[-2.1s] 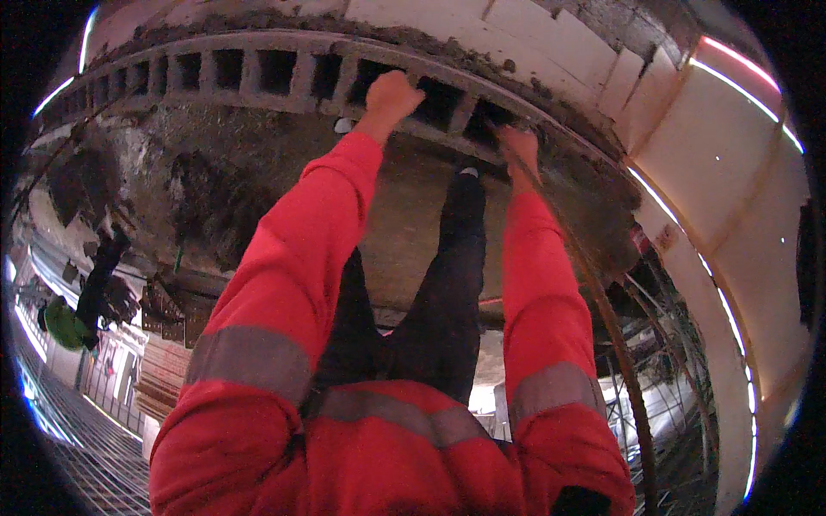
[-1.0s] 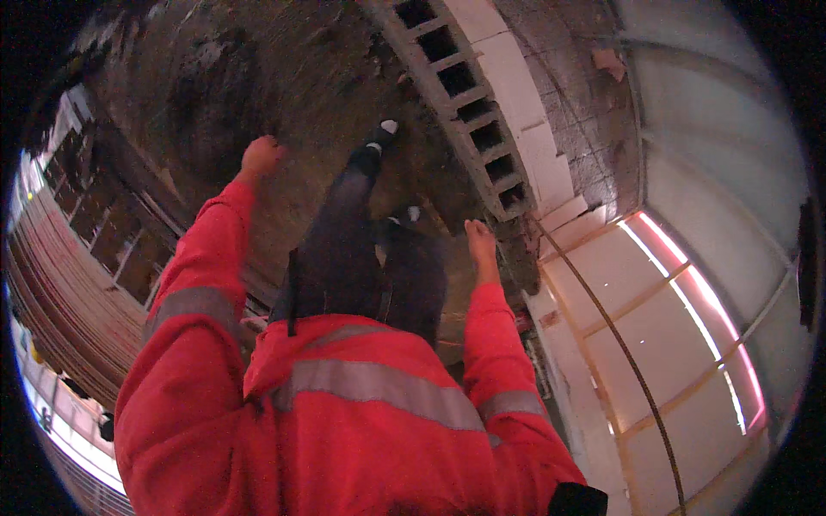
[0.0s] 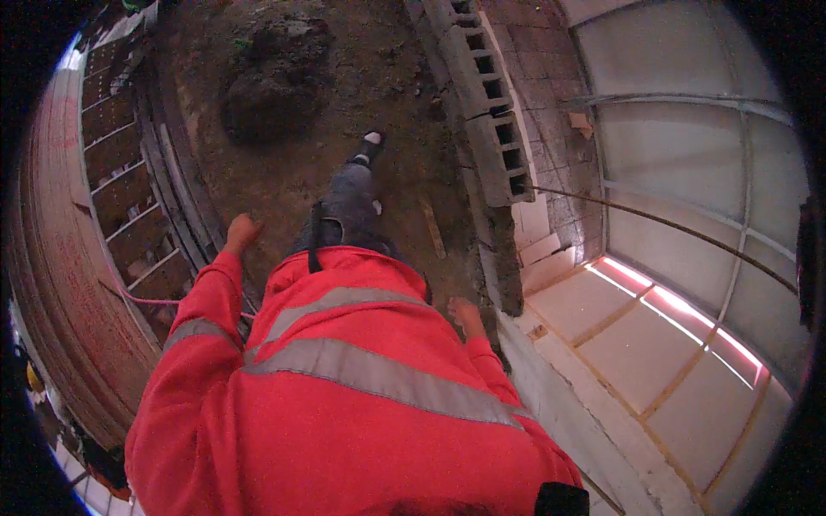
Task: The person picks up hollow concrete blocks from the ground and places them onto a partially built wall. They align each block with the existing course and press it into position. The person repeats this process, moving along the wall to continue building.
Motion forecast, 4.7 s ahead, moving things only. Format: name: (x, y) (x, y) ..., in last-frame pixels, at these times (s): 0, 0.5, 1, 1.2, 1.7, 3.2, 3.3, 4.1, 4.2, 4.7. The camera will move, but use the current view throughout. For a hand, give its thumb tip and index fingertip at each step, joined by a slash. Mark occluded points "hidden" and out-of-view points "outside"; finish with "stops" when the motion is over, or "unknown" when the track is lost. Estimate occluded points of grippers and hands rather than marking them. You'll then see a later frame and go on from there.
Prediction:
left hand: (261, 224)/(251, 224) (216, 244)/(210, 246) (180, 247)/(178, 245) (163, 208)/(164, 209) (161, 221)/(163, 224) (119, 35)/(120, 39) (118, 35)/(116, 41) unknown
right hand: (449, 306)/(449, 304) (439, 272)/(440, 275) (359, 244)/(365, 251) (349, 253)/(354, 259) (359, 197)/(362, 197) (235, 33)/(246, 29) outside outside outside outside

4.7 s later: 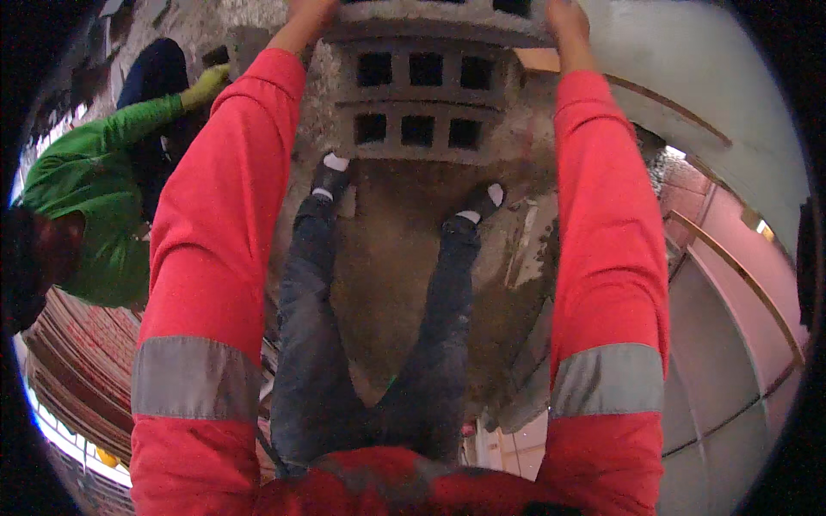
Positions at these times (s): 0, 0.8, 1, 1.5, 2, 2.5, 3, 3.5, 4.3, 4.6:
hollow concrete block: (436, 15) (415, 84) (411, 100) (425, 131) (414, 151) (437, 297) (515, 449) (520, 478) (471, 488) (473, 485)
left hand: outside (303, 70)/(313, 78) (286, 94)/(305, 86) (349, 144)/(345, 152) (340, 175)/(330, 174) (347, 256)/(327, 237) (544, 455)/(553, 439) (559, 476)/(566, 468) (500, 484)/(505, 480) (498, 483)/(502, 479)
right hand: outside/(547, 7) (547, 61)/(531, 73) (553, 83)/(536, 90) (515, 137)/(519, 133) (491, 174)/(507, 162) (478, 358)/(488, 351) (485, 470)/(478, 461) (476, 494)/(469, 490) (447, 496)/(442, 493) (447, 493)/(444, 491)

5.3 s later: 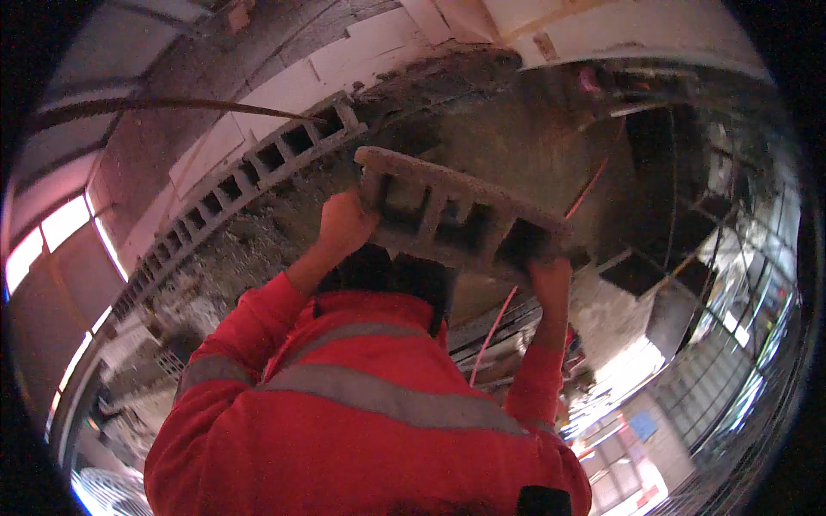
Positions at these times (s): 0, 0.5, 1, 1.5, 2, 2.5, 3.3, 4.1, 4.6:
hollow concrete block: (461, 217) (463, 118) (433, 89) (424, 92) stops
left hand: (373, 217)/(360, 205) (409, 154)/(391, 147) (390, 123)/(375, 118) (382, 121)/(370, 117) (380, 121)/(369, 121) (379, 121)/(368, 122) stops
right hand: (531, 262)/(542, 248) (529, 122)/(535, 110) (489, 87)/(495, 77) (478, 87)/(483, 78) (476, 90)/(482, 77) (474, 86)/(477, 74) (477, 86)/(482, 77) (470, 82)/(474, 73) (469, 81)/(471, 72)

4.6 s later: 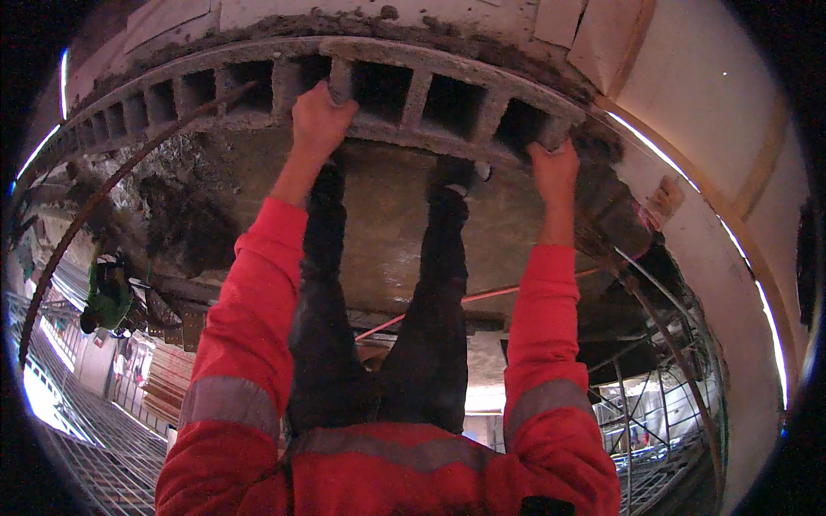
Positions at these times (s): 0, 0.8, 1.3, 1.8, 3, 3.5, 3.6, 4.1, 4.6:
left hand: (352, 103)/(332, 99) (357, 97)/(334, 95) (361, 98)/(336, 97) (362, 102)/(340, 101) (361, 100)/(335, 99) (362, 102)/(336, 99) (365, 100)/(340, 98) (371, 90)/(351, 90) (371, 88)/(348, 91)
right hand: (533, 144)/(548, 132) (529, 143)/(549, 131) (530, 140)/(553, 126) (538, 135)/(560, 131) (537, 135)/(557, 131) (536, 134)/(556, 134) (537, 132)/(558, 133) (544, 121)/(556, 121) (541, 116)/(557, 120)

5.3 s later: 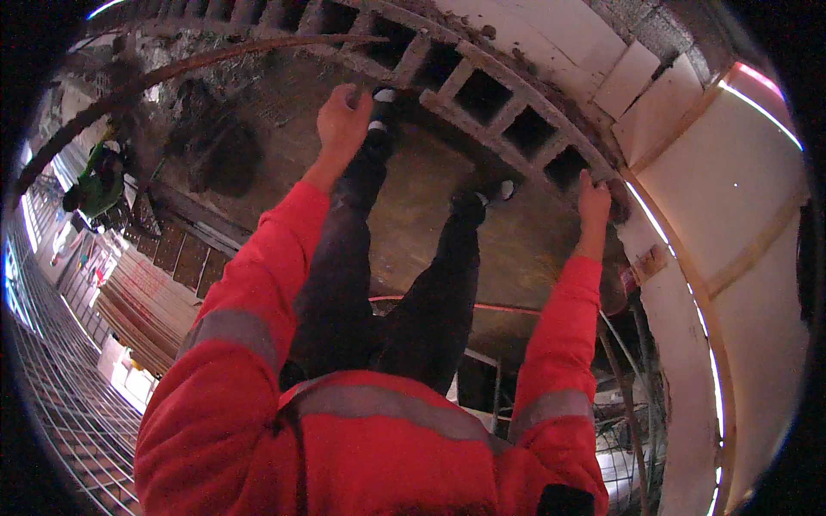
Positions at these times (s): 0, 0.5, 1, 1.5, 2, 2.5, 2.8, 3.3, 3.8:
left hand: (371, 96)/(356, 87) (440, 102)/(424, 89) (440, 100)/(424, 87) (442, 99)/(431, 86) (443, 98)/(429, 85) (442, 98)/(429, 85) (441, 99)/(425, 83) (399, 95)/(373, 82) (323, 56)/(305, 29)
right hand: (587, 171)/(598, 178) (592, 171)/(596, 180) (593, 168)/(598, 177) (594, 168)/(599, 180) (593, 168)/(596, 180) (594, 168)/(600, 177) (591, 182)/(600, 190) (451, 129)/(463, 118) (390, 58)/(433, 51)

